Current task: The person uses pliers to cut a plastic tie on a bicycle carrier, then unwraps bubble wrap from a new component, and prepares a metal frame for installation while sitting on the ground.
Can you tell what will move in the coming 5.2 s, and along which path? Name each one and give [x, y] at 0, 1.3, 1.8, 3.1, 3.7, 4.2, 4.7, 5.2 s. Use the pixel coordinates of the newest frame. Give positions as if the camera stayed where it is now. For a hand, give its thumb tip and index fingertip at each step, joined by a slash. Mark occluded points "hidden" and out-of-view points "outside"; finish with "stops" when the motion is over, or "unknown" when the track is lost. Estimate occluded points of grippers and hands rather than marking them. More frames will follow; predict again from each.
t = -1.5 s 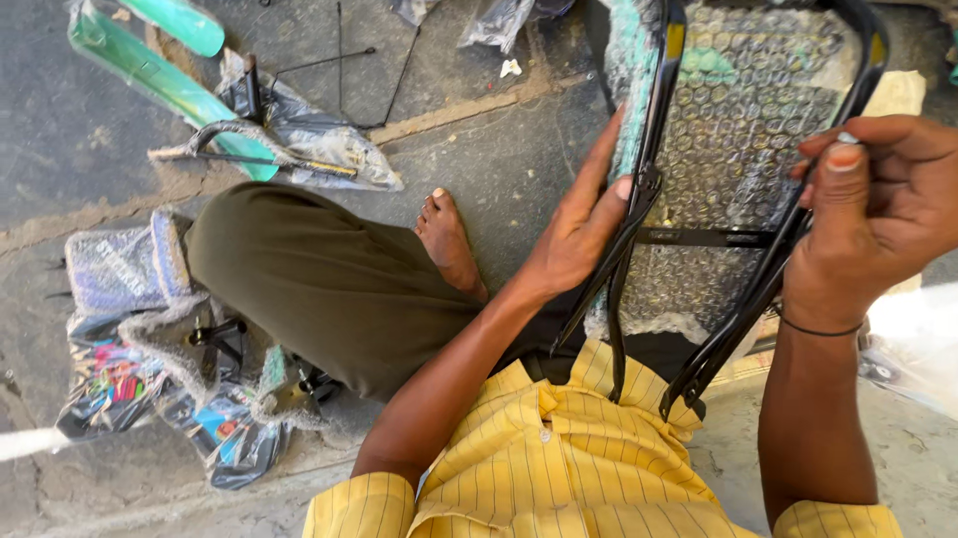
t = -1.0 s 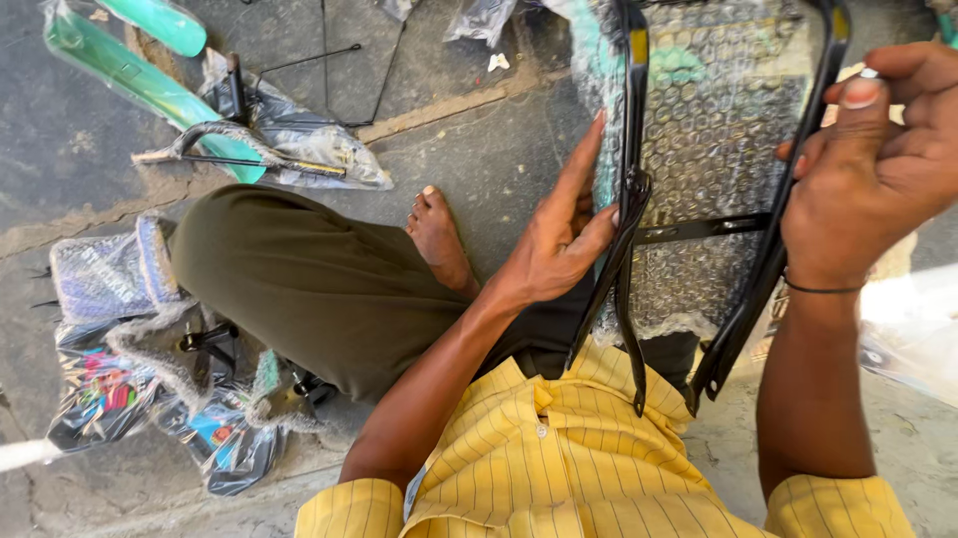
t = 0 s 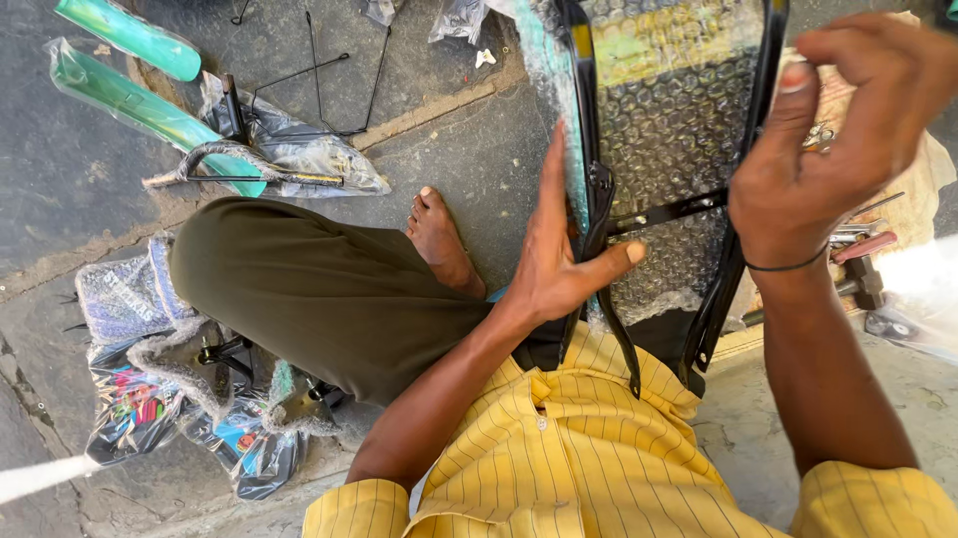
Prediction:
bubble-wrapped black bicycle carrier: [663, 142] [666, 140] [669, 139] [668, 142] [675, 146] [681, 154] [685, 139] [681, 136]
left hand: [638, 248]/[564, 134] [615, 260]/[608, 177] [621, 259]/[608, 181] [623, 259]/[608, 176] [633, 260]/[609, 185] [640, 257]/[611, 181] [673, 210]/[568, 114] [674, 205]/[565, 118]
right hand: [803, 70]/[814, 52] [646, 227]/[642, 220] [643, 238]/[655, 219] [646, 248]/[659, 229] [702, 239]/[701, 224] [724, 227]/[728, 216] [729, 210]/[732, 197] [727, 214]/[720, 194]

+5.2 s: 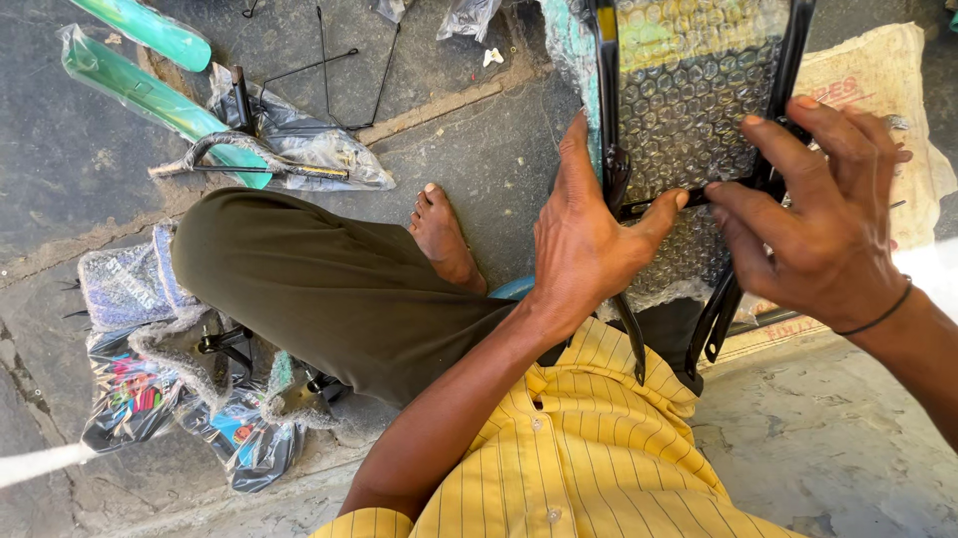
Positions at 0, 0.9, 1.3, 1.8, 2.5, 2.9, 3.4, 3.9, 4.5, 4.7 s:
bubble-wrapped black bicycle carrier: [689, 131] [699, 122] [697, 124] [588, 150] [190, 173] [269, 109] [441, 108] [493, 143] [487, 139] [497, 150]
small silver nut: hidden hidden [660, 204] [569, 219] [112, 213] [273, 158] [443, 175] [490, 230] [481, 195] [485, 200]
small silver nut: hidden hidden [732, 186] [642, 199] [149, 122] [338, 78] [501, 145] [548, 200] [535, 167] [541, 178]
left hand: [679, 200]/[572, 111] [687, 194]/[577, 102] [654, 238]/[597, 153] [555, 229]/[526, 181] [200, 262]/[174, 239] [239, 227]/[211, 188] [357, 168]/[377, 118] [391, 233]/[390, 171] [376, 205]/[400, 176] [383, 205]/[404, 178]
right hand: [731, 211]/[725, 191] [741, 189]/[756, 175] [731, 197]/[761, 186] [743, 183]/[792, 114] [566, 139]/[573, 133] [543, 151]/[548, 144] [503, 201]/[526, 86] [564, 246]/[599, 156] [555, 211]/[566, 112] [560, 214]/[578, 122]

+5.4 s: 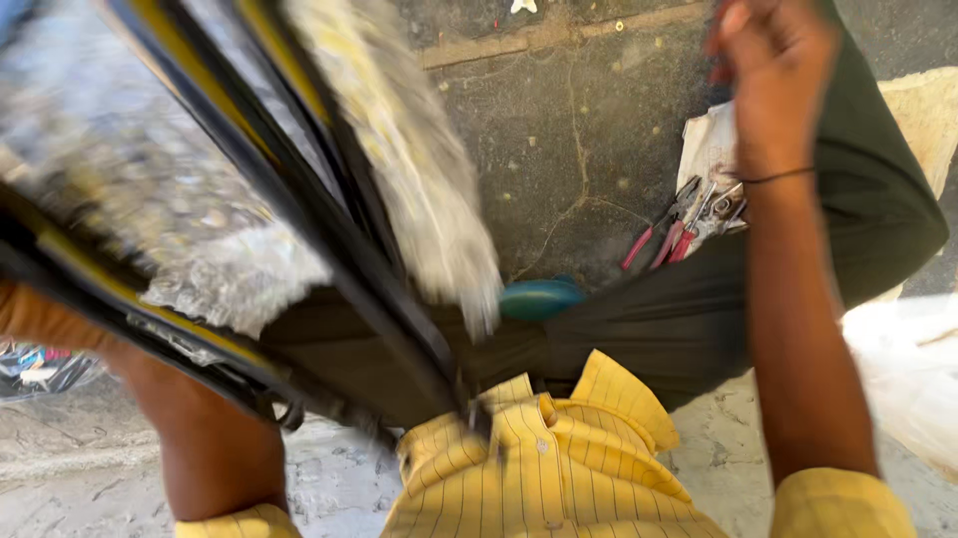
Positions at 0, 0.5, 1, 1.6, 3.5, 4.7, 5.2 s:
bubble-wrapped black bicycle carrier: [210, 164] [96, 278] [173, 271] [304, 151] [181, 123] [364, 56] [311, 88]
small silver nut: hidden hidden hidden hidden [265, 116] hidden [372, 128]
left hand: [90, 305]/[112, 279] outside [171, 277]/[177, 251] [604, 168]/[598, 137] [213, 233]/[109, 145] [390, 267]/[206, 126] [217, 193]/[246, 122]
right hand: [723, 36]/[719, 47] [671, 143]/[669, 141] [657, 123]/[657, 101] [916, 283]/[932, 275] unknown

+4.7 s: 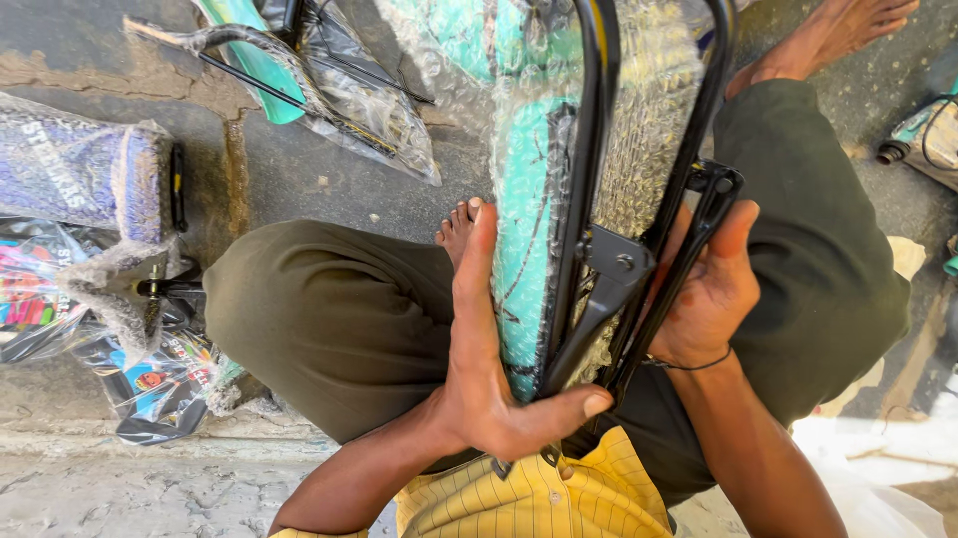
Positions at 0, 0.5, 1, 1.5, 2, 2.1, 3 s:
bubble-wrapped black bicycle carrier: [599, 179] [563, 204] [581, 210] [514, 174] [575, 170] [615, 167] [697, 260]
small silver nut: hidden [518, 259] [544, 261] [506, 301] [541, 269] [568, 229] [638, 283]
small silver nut: hidden [608, 255] [634, 251] [586, 293] [631, 257] [653, 228] [757, 288]
left hand: [599, 391]/[466, 220] [424, 270]/[431, 187] [454, 290]/[442, 180] [481, 321]/[452, 242] [463, 331]/[444, 191] [480, 309]/[478, 187] [615, 368]/[540, 249]
right hand: [751, 215]/[643, 214] [694, 316]/[658, 198] [695, 347]/[682, 187] [612, 346]/[689, 271] [621, 314]/[704, 207] [633, 298]/[718, 176] [716, 356]/[869, 237]

